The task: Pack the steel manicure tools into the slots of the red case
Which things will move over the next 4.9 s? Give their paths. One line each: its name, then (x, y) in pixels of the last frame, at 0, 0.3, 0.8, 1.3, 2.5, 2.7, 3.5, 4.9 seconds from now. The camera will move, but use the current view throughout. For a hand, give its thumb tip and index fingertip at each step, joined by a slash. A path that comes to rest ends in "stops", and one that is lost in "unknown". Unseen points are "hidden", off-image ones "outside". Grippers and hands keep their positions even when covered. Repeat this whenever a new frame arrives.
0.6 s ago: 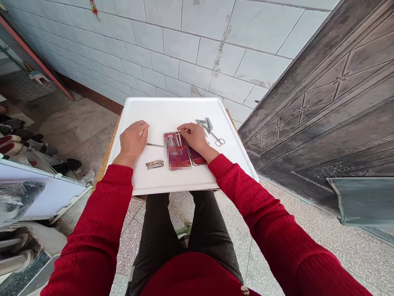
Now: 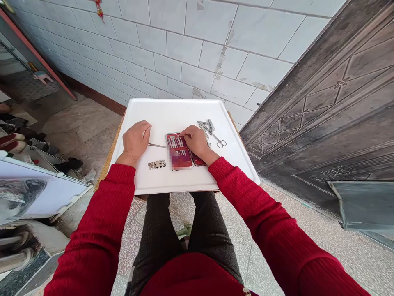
flat steel manicure stick: (157, 146) (157, 146) (158, 145) (158, 146) (183, 132) (182, 132) (180, 135) (179, 138)
left hand: (148, 129)/(153, 128) (145, 127)/(151, 127) (143, 127)/(149, 127) (143, 127)/(149, 127) (162, 137)/(166, 138) stops
right hand: (187, 135)/(178, 137) (176, 137)/(173, 139) (164, 143)/(160, 144) (163, 147)/(158, 147) (184, 137)/(182, 122) (184, 138)/(180, 121) (185, 134)/(179, 122) (186, 132)/(177, 134)

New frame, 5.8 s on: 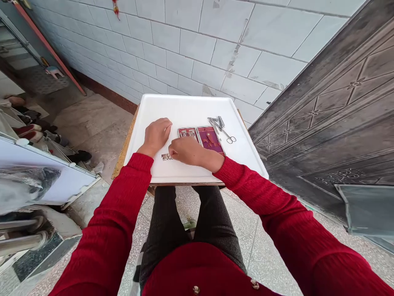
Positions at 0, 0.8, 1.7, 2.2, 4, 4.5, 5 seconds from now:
small steel nail clipper: (168, 155) (167, 156) (197, 146) (194, 149) hidden hidden hidden
slanted steel nail clipper: (167, 158) (167, 158) (167, 158) (167, 158) (168, 154) (168, 154) (179, 146)
right hand: (174, 152)/(174, 158) (172, 157)/(169, 160) (206, 152)/(203, 154) (202, 156)/(199, 157) (170, 153)/(173, 157) (172, 155)/(172, 156) (182, 147)/(180, 146)

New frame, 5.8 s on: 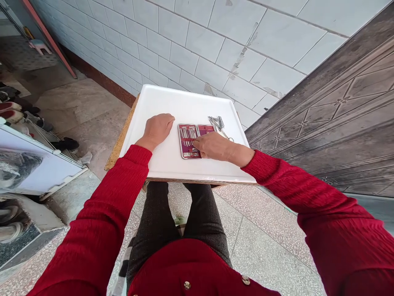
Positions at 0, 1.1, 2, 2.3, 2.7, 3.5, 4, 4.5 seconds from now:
slanted steel nail clipper: (196, 149) (196, 149) (190, 154) stops
right hand: (200, 150)/(198, 152) (201, 148)/(199, 151) (190, 150)/(188, 153) (188, 149)/(183, 152) (215, 135)/(213, 135) (207, 143)/(205, 139) (223, 115)/(219, 117) (222, 120)/(217, 123)

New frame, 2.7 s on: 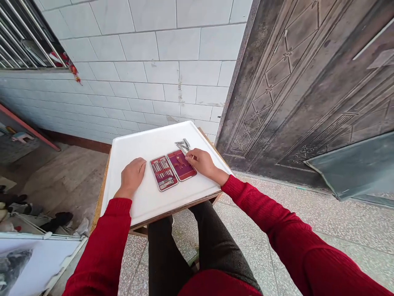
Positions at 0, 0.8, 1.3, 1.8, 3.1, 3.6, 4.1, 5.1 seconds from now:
left hand: (144, 165)/(148, 164) (145, 166)/(148, 167) (147, 166)/(150, 167) (147, 166)/(150, 167) (149, 166)/(151, 168) (152, 163)/(153, 167) (152, 165)/(154, 168) (152, 164)/(155, 169)
right hand: (185, 160)/(184, 160) (182, 168)/(181, 165) (187, 140)/(185, 142) (189, 143)/(186, 147) (182, 148)/(181, 149) (184, 148)/(183, 150) (186, 146)/(186, 149) (188, 149)/(187, 153)

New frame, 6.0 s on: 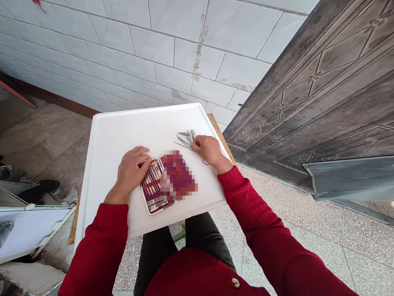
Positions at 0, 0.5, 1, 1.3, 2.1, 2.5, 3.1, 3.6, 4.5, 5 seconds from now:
steel tweezers: hidden hidden (192, 140) (192, 141) (166, 163) (161, 167) (162, 167) (180, 159) (181, 163) (182, 164)
left hand: (149, 158)/(152, 163) (149, 158)/(152, 163) (150, 159)/(152, 163) (150, 158)/(152, 163) (159, 158)/(161, 162) (154, 154)/(159, 160) (159, 158)/(162, 160) (156, 158)/(159, 160) stops
right hand: (195, 145)/(194, 149) (192, 152)/(191, 153) (195, 147)/(193, 151) (196, 145)/(192, 148) (171, 159)/(173, 164) (165, 166)/(165, 167) (160, 167)/(165, 167) (177, 160)/(174, 149) (177, 159)/(179, 155) (180, 156)/(179, 157)

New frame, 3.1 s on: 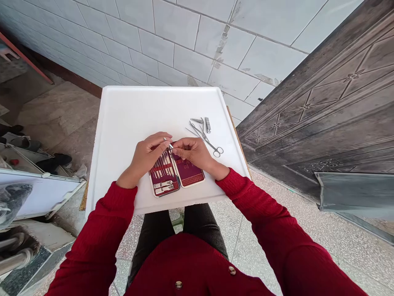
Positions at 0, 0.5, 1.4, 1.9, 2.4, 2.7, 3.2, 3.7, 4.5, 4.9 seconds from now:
steel tweezers: (171, 151) (190, 147) (189, 151) (190, 152) (190, 154) (191, 157) hidden hidden hidden hidden
thin steel manicure tool: hidden hidden hidden hidden hidden hidden hidden (204, 134) (198, 138) (192, 152)
right hand: (169, 151)/(174, 152) (186, 147)/(185, 136) (186, 146)/(188, 143) (189, 144)/(188, 145) (190, 147)/(187, 149) (192, 150)/(188, 153) (209, 132)/(204, 134) (205, 134)/(204, 137) (199, 139)/(195, 138) (192, 148)/(185, 140)

